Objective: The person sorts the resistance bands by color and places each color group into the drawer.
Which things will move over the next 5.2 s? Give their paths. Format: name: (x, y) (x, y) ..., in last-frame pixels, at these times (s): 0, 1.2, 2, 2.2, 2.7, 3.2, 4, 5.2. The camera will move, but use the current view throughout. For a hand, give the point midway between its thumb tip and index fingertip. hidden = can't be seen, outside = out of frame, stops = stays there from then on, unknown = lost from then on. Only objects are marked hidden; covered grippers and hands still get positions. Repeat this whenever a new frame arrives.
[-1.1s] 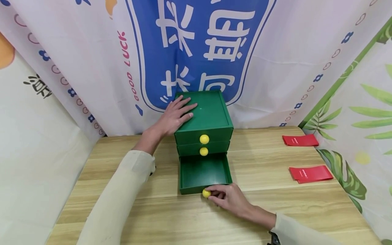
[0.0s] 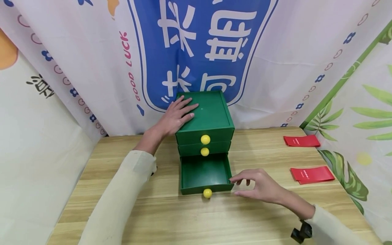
red resistance band: (313, 175) (313, 175) (313, 175) (313, 175) (301, 176) (302, 176) (302, 175) (295, 175)
right hand: (227, 187) (265, 175) (285, 173) (288, 175) (291, 177) (291, 177) (289, 176) (283, 174)

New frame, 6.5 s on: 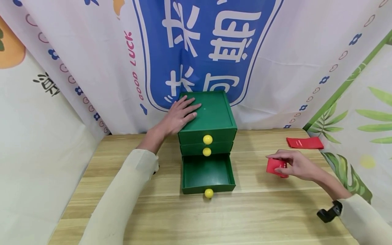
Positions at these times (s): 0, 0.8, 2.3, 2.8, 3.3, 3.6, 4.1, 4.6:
red resistance band: (277, 167) (255, 163) (217, 169) (208, 175) stops
right hand: (265, 165) (244, 161) (205, 166) (198, 172) (197, 172) (201, 173) (212, 171) (226, 168)

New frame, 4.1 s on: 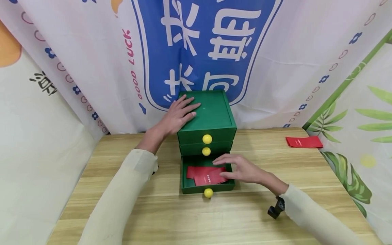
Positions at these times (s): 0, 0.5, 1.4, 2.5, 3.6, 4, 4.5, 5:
red resistance band: (304, 142) (304, 142) (304, 142) (301, 143) (299, 145) (295, 147) stops
right hand: (212, 171) (226, 167) (263, 150) (283, 144) (286, 145) (283, 148) (282, 150) (281, 150)

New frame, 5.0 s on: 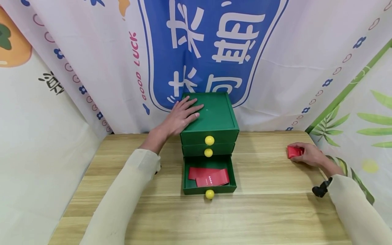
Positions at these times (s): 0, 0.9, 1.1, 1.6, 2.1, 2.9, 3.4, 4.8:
red resistance band: (296, 152) (294, 153) (293, 152) (292, 152) (292, 152) (281, 149) (272, 149) (237, 161)
right hand: (283, 152) (280, 153) (280, 153) (279, 151) (277, 148) (269, 144) (262, 144) (228, 159)

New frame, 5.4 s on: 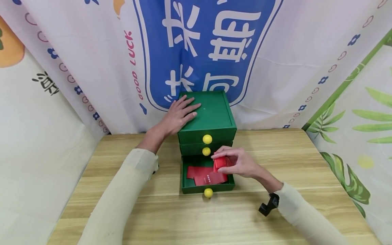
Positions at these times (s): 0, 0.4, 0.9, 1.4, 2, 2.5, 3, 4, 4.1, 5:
green drawer with yellow knob: (208, 186) (208, 186) (208, 186) (208, 186) (208, 186) (208, 186) (208, 187) (207, 181) (207, 180) (208, 175)
red resistance band: (220, 163) (211, 170) (200, 175) (199, 176) (204, 170) stops
right hand: (210, 165) (201, 171) (192, 176) (196, 179) (203, 188) (206, 196) (204, 196) (203, 187) (203, 186) (205, 181)

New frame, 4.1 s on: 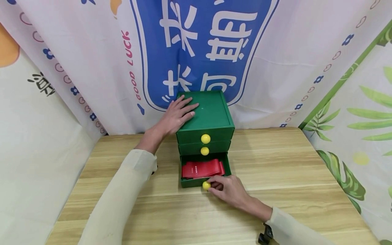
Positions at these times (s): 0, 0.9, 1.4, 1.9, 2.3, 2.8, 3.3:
green drawer with yellow knob: (205, 180) (206, 175) (205, 169) (204, 165) (204, 161) stops
right hand: (202, 186) (203, 180) (202, 175) (201, 170) (200, 166) (200, 161) (204, 164)

